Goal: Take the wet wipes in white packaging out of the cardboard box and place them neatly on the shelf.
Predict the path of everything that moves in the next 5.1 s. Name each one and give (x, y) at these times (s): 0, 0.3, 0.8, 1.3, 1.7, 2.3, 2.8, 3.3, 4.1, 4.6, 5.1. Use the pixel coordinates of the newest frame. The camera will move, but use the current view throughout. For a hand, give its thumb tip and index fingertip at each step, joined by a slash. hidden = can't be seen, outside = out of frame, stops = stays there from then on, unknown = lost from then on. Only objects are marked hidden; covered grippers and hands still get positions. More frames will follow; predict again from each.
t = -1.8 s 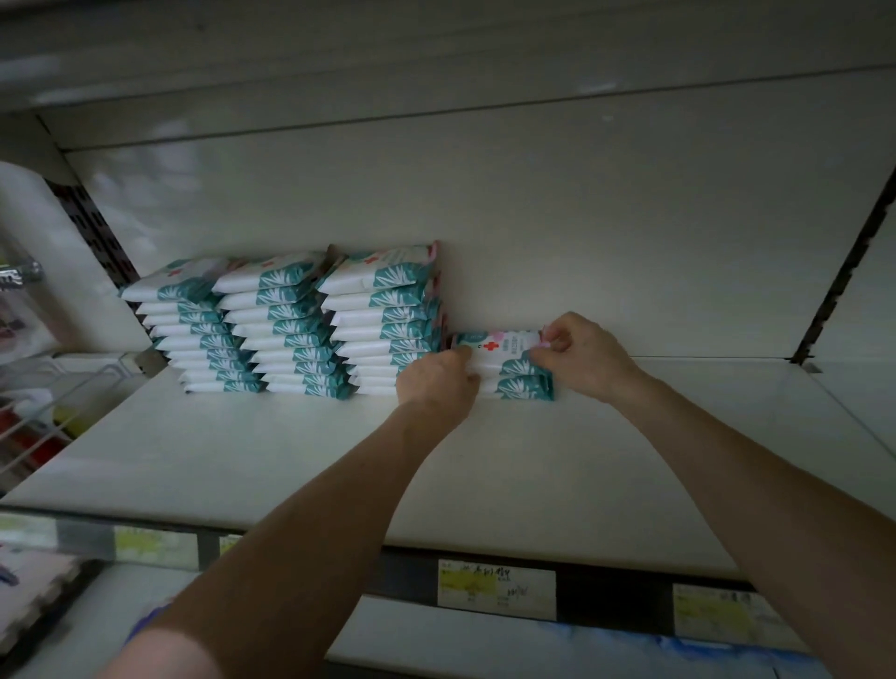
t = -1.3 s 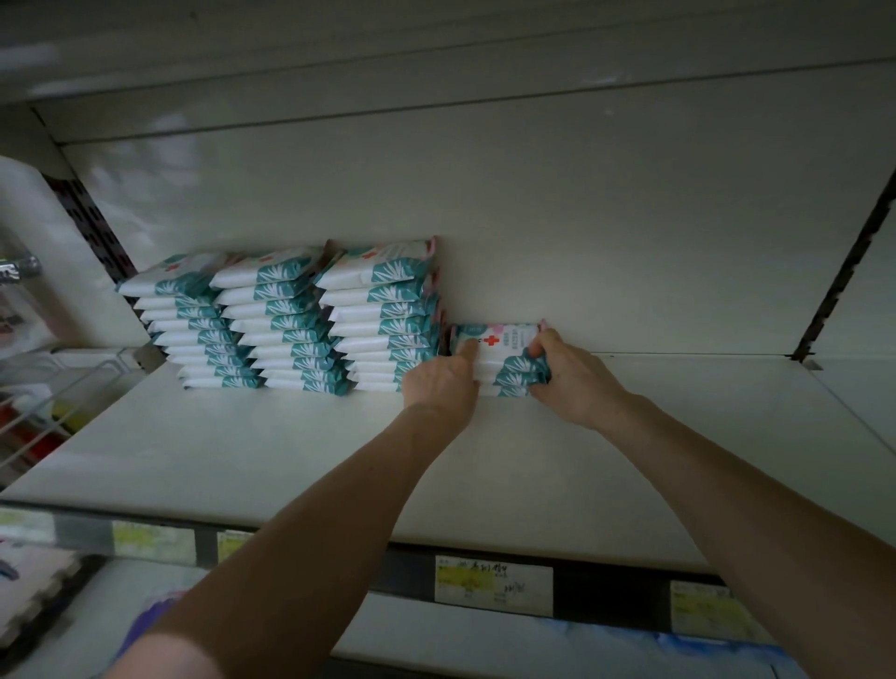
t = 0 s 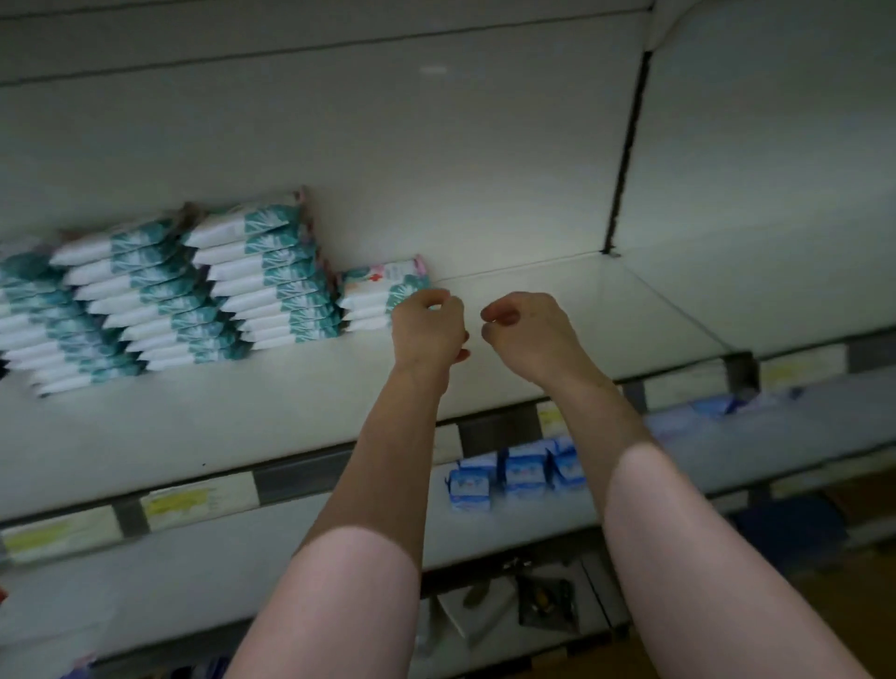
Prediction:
left hand: (451, 301)/(453, 294) (544, 391)/(547, 377) outside unknown
right hand: (486, 319)/(479, 305) (580, 416)/(573, 401) outside unknown

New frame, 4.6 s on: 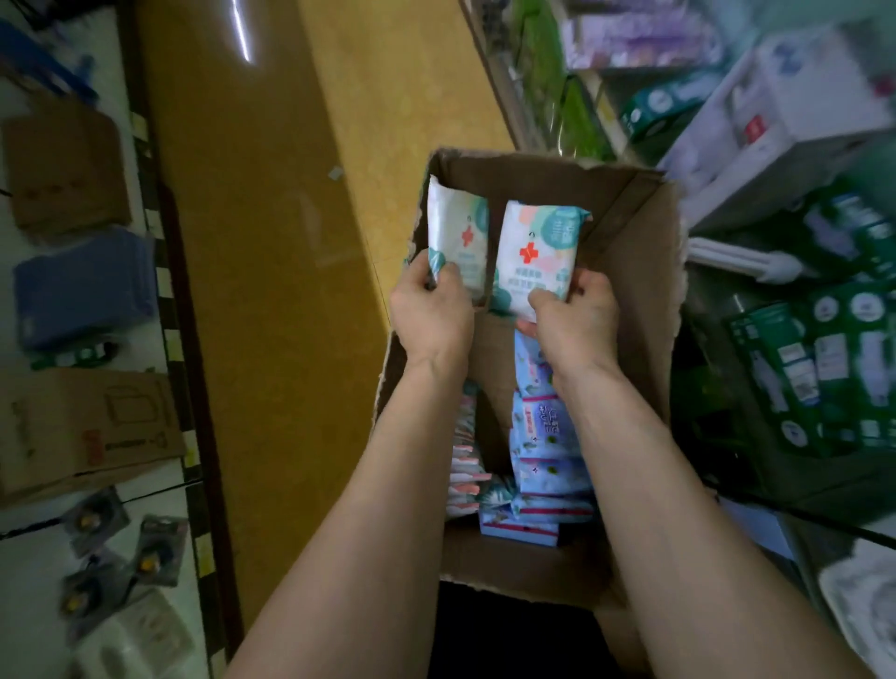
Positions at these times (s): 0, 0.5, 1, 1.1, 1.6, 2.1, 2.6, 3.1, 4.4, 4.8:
white and teal wet wipes pack: (458, 244) (38, 175) hidden hidden hidden hidden hidden hidden hidden hidden
white and teal wet wipes pack: (538, 260) (206, 114) hidden hidden hidden hidden hidden hidden hidden hidden
left hand: (447, 262)/(448, 248) outside unknown
right hand: (535, 292)/(554, 269) (278, 181)/(306, 88) unknown

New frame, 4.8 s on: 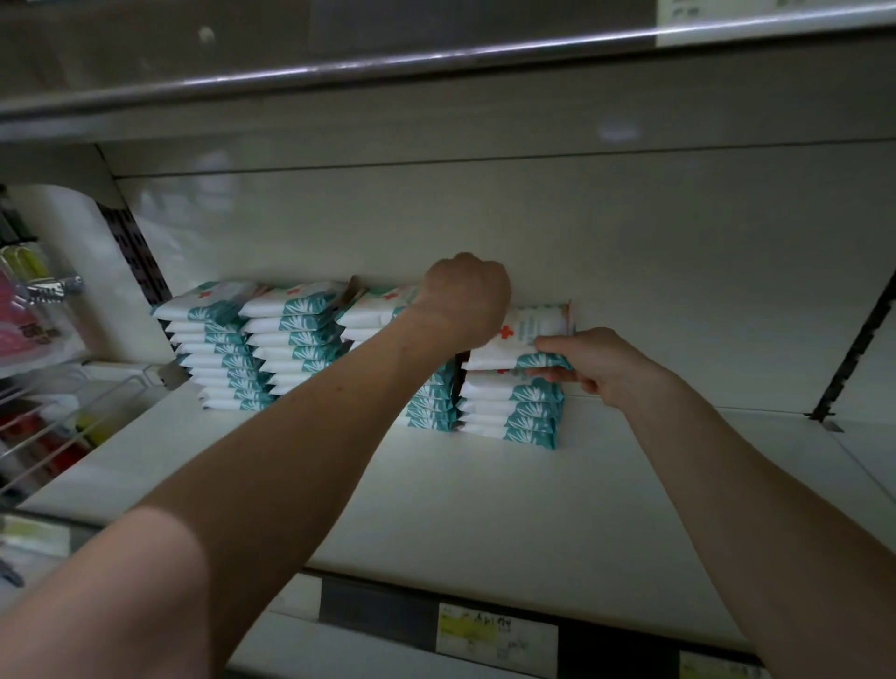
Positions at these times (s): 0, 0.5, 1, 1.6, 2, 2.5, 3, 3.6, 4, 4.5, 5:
white and teal wet wipes pack: (521, 340) (522, 364) (531, 371) (527, 370) (524, 368) (525, 361) stops
left hand: (487, 287)/(492, 297) (471, 382)/(467, 353) (487, 368)/(488, 353) (486, 373)/(482, 358) (484, 371)/(484, 361) (552, 394)/(543, 368) (752, 625)/(738, 576) unknown
right hand: (535, 344)/(537, 348) (537, 370)/(556, 378) (551, 368)/(562, 381) (527, 366)/(549, 349) (540, 381)/(540, 360) (604, 399)/(584, 387) outside/(805, 651) unknown

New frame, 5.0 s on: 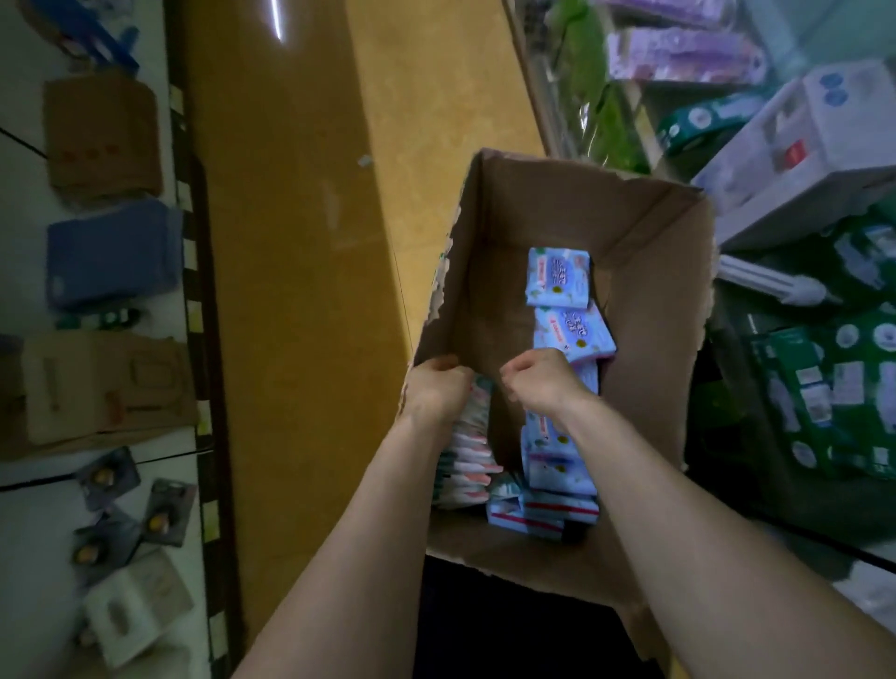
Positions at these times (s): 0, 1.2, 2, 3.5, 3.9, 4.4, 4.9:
white and teal wet wipes pack: (473, 395) (483, 347) (482, 313) hidden hidden hidden hidden
left hand: (463, 369)/(461, 357) (475, 353)/(464, 347) (473, 321)/(462, 313) unknown
right hand: (505, 377)/(498, 386) (518, 389)/(508, 386) (527, 369)/(530, 370) unknown

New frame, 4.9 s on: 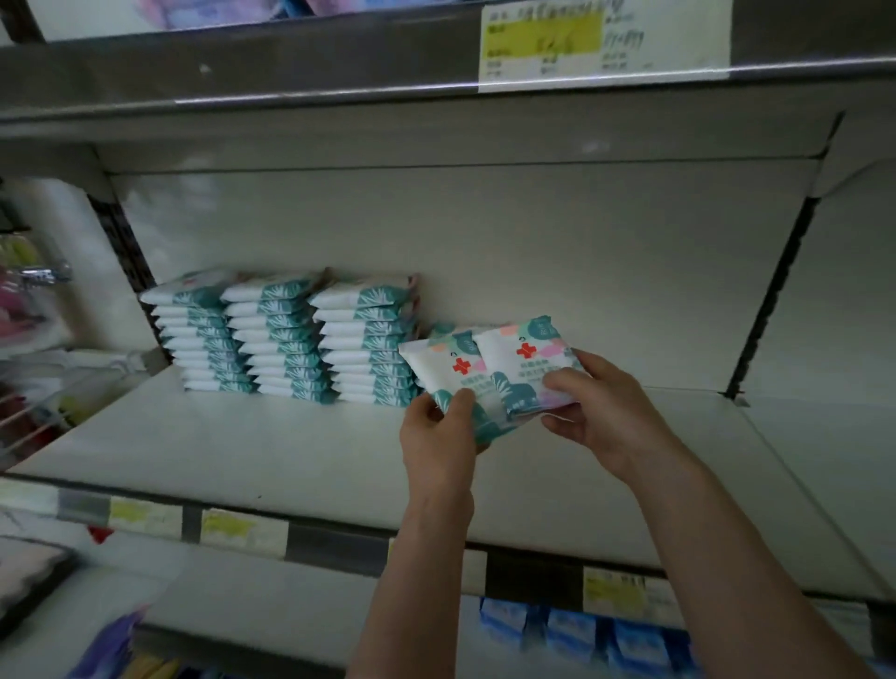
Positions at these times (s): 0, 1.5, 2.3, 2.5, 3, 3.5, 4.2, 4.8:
white and teal wet wipes pack: (456, 381) (464, 306) (458, 342) (461, 342) (461, 342) (461, 342) (461, 342) hidden
white and teal wet wipes pack: (531, 364) (468, 287) (457, 315) (455, 316) (449, 317) (452, 321) (480, 344) (480, 344)
left hand: (467, 392)/(467, 391) (455, 319)/(468, 319) (434, 352)/(419, 315) (433, 351)/(420, 300) (442, 343)/(437, 301) (440, 344)/(439, 310) (551, 445)/(543, 415) outside
right hand: (541, 380)/(542, 352) (501, 298)/(492, 287) (472, 355)/(473, 317) (479, 347)/(474, 316) (469, 329)/(462, 304) (465, 330)/(457, 317) (576, 446)/(564, 428) outside

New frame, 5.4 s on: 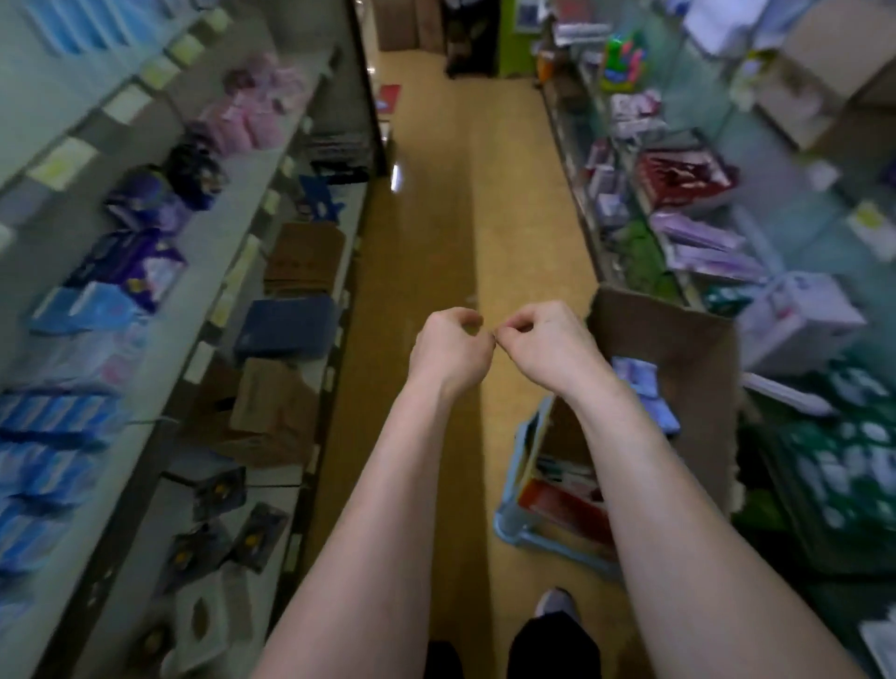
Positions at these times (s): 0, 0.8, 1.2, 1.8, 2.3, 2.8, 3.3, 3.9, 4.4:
bunch of white and teal wet wipes packs: hidden (584, 453) (574, 472) (579, 453) (633, 376) (619, 265) (290, 233) outside outside
left hand: (491, 329)/(483, 316) (592, 422)/(582, 425) unknown
right hand: (497, 322)/(489, 332) (611, 441)/(602, 447) (584, 467)/(586, 481) (590, 456)/(595, 452) (645, 383)/(646, 383) (635, 261)/(630, 265) (333, 217)/(344, 221) outside outside

